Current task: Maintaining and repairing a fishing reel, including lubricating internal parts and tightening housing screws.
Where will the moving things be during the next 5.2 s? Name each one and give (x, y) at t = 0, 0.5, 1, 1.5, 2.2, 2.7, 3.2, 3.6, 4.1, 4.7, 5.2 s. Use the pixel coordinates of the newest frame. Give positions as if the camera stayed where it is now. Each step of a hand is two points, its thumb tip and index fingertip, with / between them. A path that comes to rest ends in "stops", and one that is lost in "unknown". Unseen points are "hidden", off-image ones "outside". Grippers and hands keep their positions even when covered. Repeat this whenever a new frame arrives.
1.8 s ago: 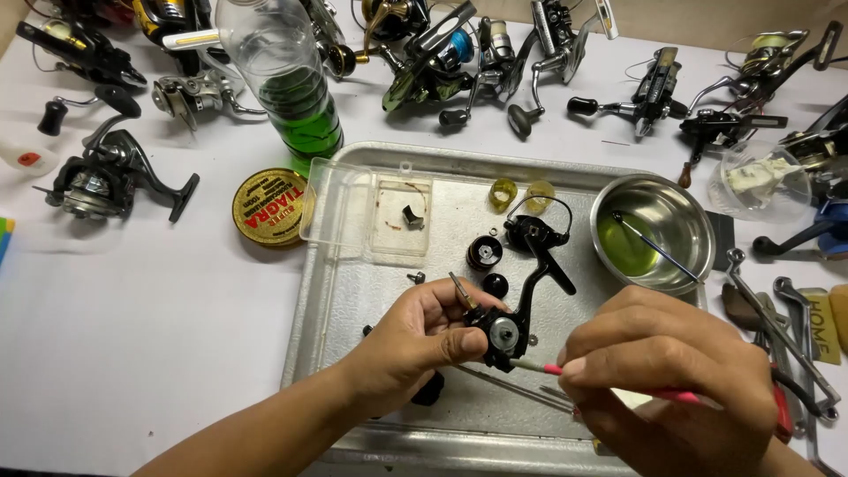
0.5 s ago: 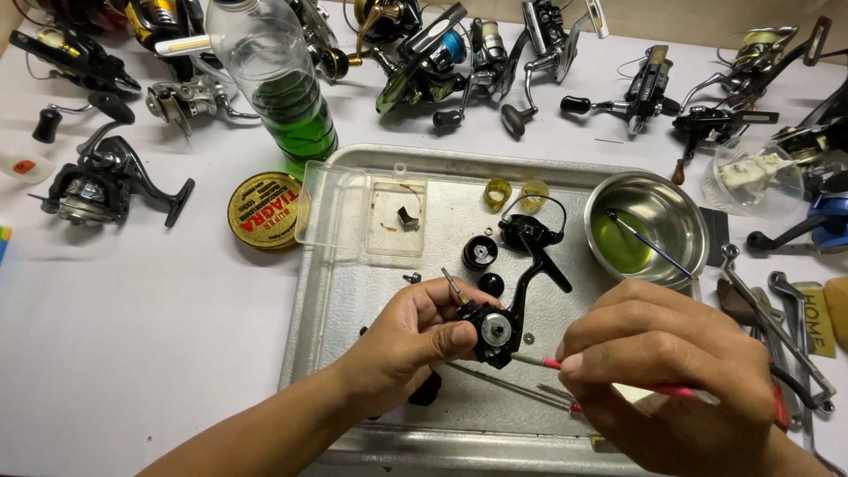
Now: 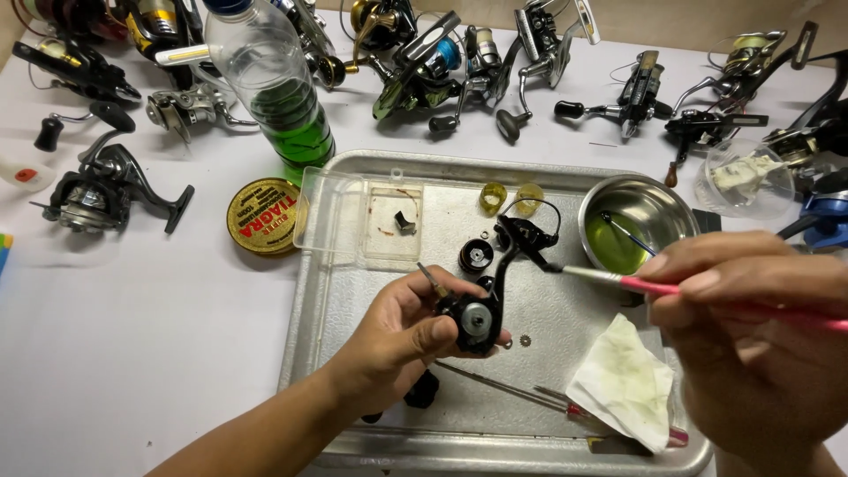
black fishing reel body: (477, 318) (354, 226) (364, 224) (381, 225) (394, 238) (401, 248) (406, 257) (408, 260) (412, 265) (451, 296) (432, 283)
pink-handled brush: (702, 294) (593, 134) (427, 176) (437, 188) stops
left hand: (453, 329)/(474, 300) (333, 251)/(336, 205) (331, 237)/(354, 190) (355, 231)/(358, 213) (372, 237)/(365, 225) (385, 243)/(371, 234) (389, 248)/(378, 238) (395, 251)/(381, 242) (398, 255)/(383, 246) (454, 297)/(437, 279) (411, 277)/(408, 261)
right hand: (666, 300)/(707, 288) (577, 146)/(577, 84) (432, 182)/(433, 176) (452, 197)/(469, 181) (636, 248)/(611, 241) (656, 252)/(622, 269) (655, 260)/(615, 273) (652, 261)/(612, 276) (636, 258)/(604, 283) (624, 254)/(603, 283) (558, 307)/(545, 314)

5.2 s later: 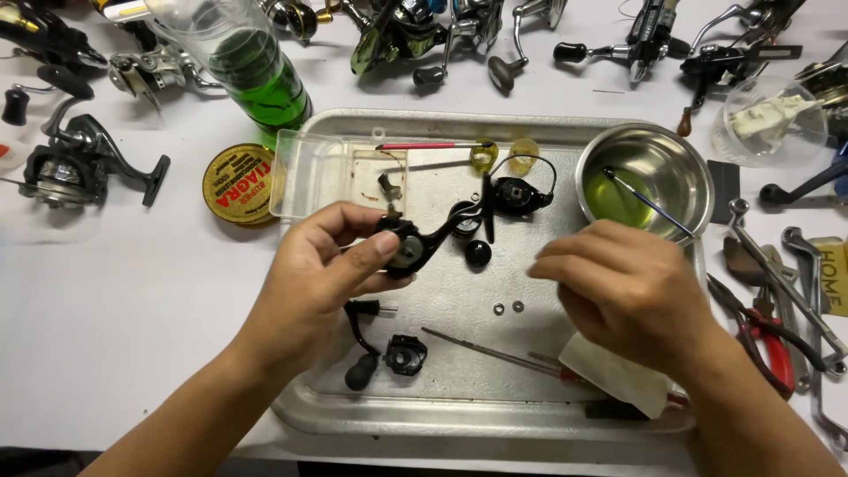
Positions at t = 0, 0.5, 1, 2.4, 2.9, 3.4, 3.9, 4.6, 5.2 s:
black fishing reel body: (408, 248) (442, 300) (426, 301) (483, 293) (500, 293) stops
black reel side cover: (405, 354) (405, 354) (405, 354) (405, 354) (409, 355) (415, 358) (461, 291) (504, 333) (503, 334)
small metal ball bearing: (500, 309) (500, 309) (500, 309) (500, 309) hidden hidden hidden (528, 353) (500, 331)
round black cap: (477, 253) (477, 253) (481, 253) (532, 246) stops
left hand: (389, 242)/(388, 225) (436, 288)/(430, 283) (411, 285)/(409, 288) (464, 297)/(442, 277) (398, 383)/(392, 346) (402, 377)/(394, 347) (453, 321)/(457, 276) (491, 355)/(517, 313) (496, 359)/(519, 319)
right hand: (550, 270)/(536, 278) (546, 268)/(522, 260) (537, 271)/(479, 265) (540, 290)/(534, 288) (506, 308)/(518, 319) (504, 313)/(520, 318) (520, 333)/(533, 333) (522, 347)/(529, 345) (506, 329)/(519, 322)

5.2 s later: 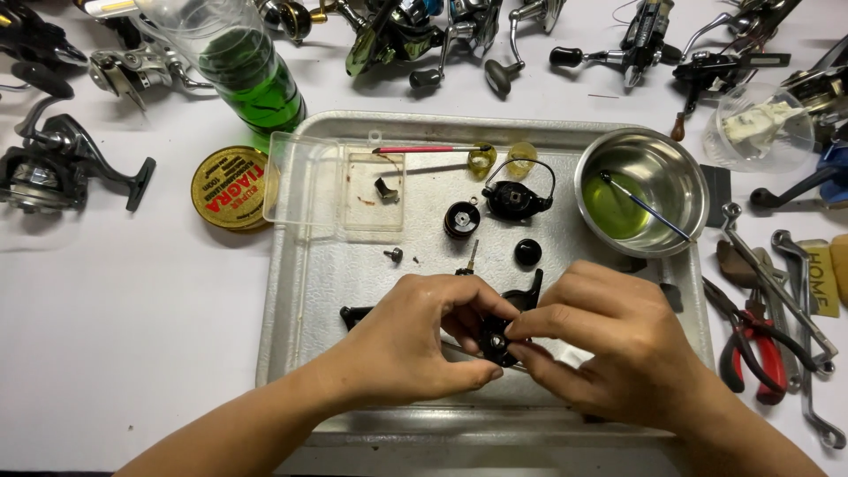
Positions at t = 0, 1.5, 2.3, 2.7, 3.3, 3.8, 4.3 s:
black reel side cover: (498, 342) (493, 321) (498, 319) (502, 299) (515, 284) (526, 279) (505, 329)
small metal ball bearing: (497, 341) (488, 323) hidden hidden hidden hidden hidden
left hand: (494, 369)/(516, 327) (485, 332)/(482, 305) (486, 335)/(485, 317) (494, 309)/(496, 282) (449, 274)/(466, 268) (454, 285)/(451, 267) (434, 282)/(450, 274)
right hand: (504, 339)/(517, 332) (505, 322)/(511, 316) (501, 330)/(520, 320) (522, 305)/(507, 278) (537, 276)/(520, 270) (537, 270)/(526, 263) (509, 326)/(501, 315)

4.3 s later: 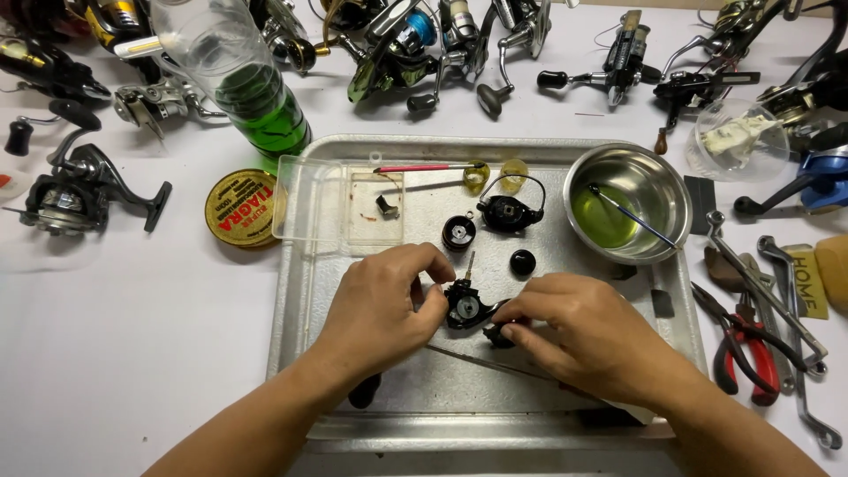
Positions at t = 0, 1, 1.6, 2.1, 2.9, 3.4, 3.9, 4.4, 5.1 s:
black fishing reel body: (468, 307) (475, 314) (488, 320) (454, 249) (470, 270) (470, 268) (469, 265) (476, 275) (493, 321)
black reel side cover: (501, 334) (501, 334) (501, 334) (501, 334) (497, 327) (493, 325) (486, 314) (500, 330) (501, 330)
left hand: (433, 291)/(448, 283) (419, 278)/(443, 286) (471, 313)/(500, 293) (426, 258)/(446, 227) (447, 296)/(461, 250) (453, 304)/(460, 250) (456, 302)/(456, 248) (468, 309)/(470, 259) (486, 355)/(500, 305)
right hand: (505, 331)/(497, 322) (522, 290)/(513, 291) (530, 281)/(513, 282) (535, 329)/(521, 319) (509, 346)/(493, 311) (497, 338)/(500, 312) (499, 311)/(501, 307) (523, 331)/(518, 328) (528, 327)/(512, 311)

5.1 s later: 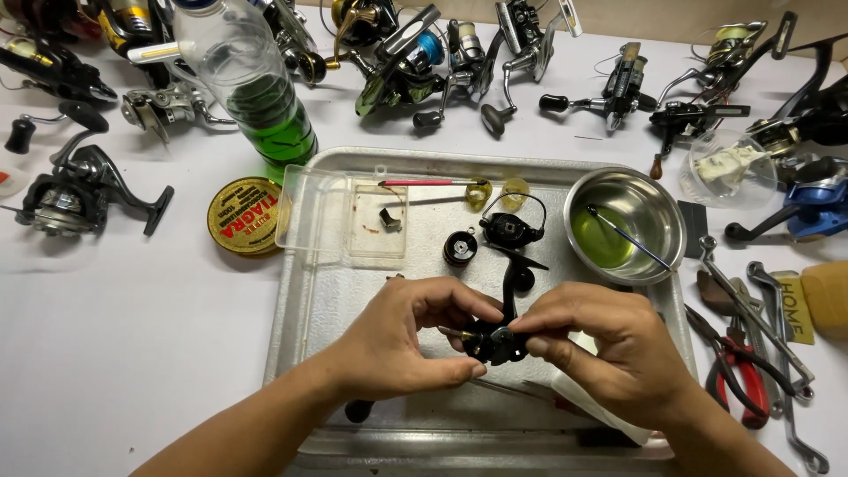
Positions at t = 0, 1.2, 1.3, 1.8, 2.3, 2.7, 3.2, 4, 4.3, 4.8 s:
black fishing reel body: (493, 337) (494, 325) (493, 324) (490, 320) (477, 299) (453, 270) (429, 250) (421, 250) (416, 241) (402, 234)
black reel side cover: (501, 346) (497, 334) (496, 334) (493, 329) (480, 308) (453, 278) (427, 258) (420, 259) (414, 249) (400, 243)
stained white tissue: (596, 400) (596, 400) (596, 400) (596, 400) (596, 400) (594, 369) (598, 372) (604, 388) stops
left hand: (486, 371)/(500, 321) (486, 361)/(492, 309) (486, 361)/(493, 309) (485, 359)/(484, 300) (473, 326)/(466, 281) (448, 297)/(436, 253) (434, 279)/(408, 233) (420, 267)/(398, 224) (418, 267)/(390, 215) (399, 256)/(381, 216)
right hand: (528, 343)/(511, 328) (495, 353)/(508, 313) (497, 353)/(508, 312) (501, 345)/(501, 317) (547, 318)/(546, 298) (592, 405)/(588, 347) (609, 407)/(613, 403) (643, 403)/(619, 384) (643, 414)/(625, 398) (638, 413)/(640, 421)

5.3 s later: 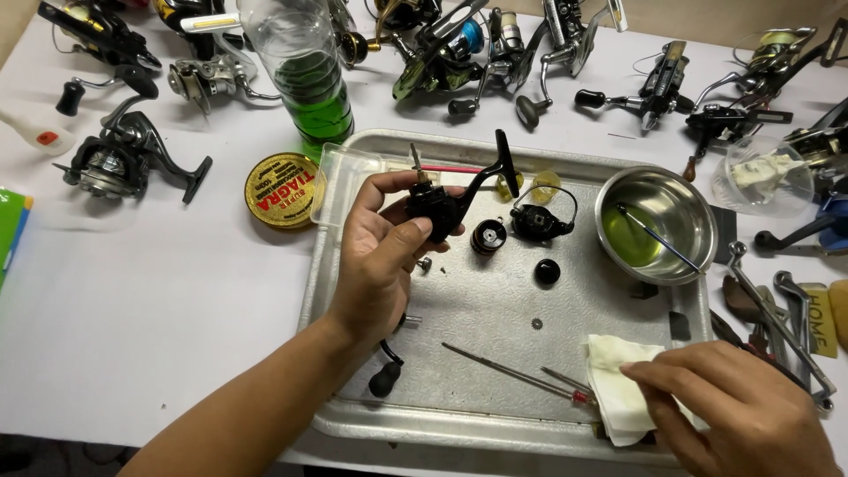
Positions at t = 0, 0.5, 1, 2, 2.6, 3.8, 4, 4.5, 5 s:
black fishing reel body: (440, 208) (436, 210) (441, 213) (481, 238) stops
black reel side cover: (440, 216) (436, 218) (441, 219) (483, 246) (486, 250) (481, 247) stops
stained white tissue: (623, 387) (603, 406) stops
tiny dark housing screw: (443, 270) (443, 270) (464, 263) (522, 243) (501, 248) stops
left hand: (428, 225)/(418, 185) (425, 227)/(413, 185) (425, 227)/(417, 190) (461, 251)/(457, 218) (465, 254)/(462, 222) stops
right hand: (647, 385)/(633, 372) (462, 276)/(474, 288) (445, 264)/(437, 249) (526, 249)/(526, 247) (508, 249)/(510, 248) stops

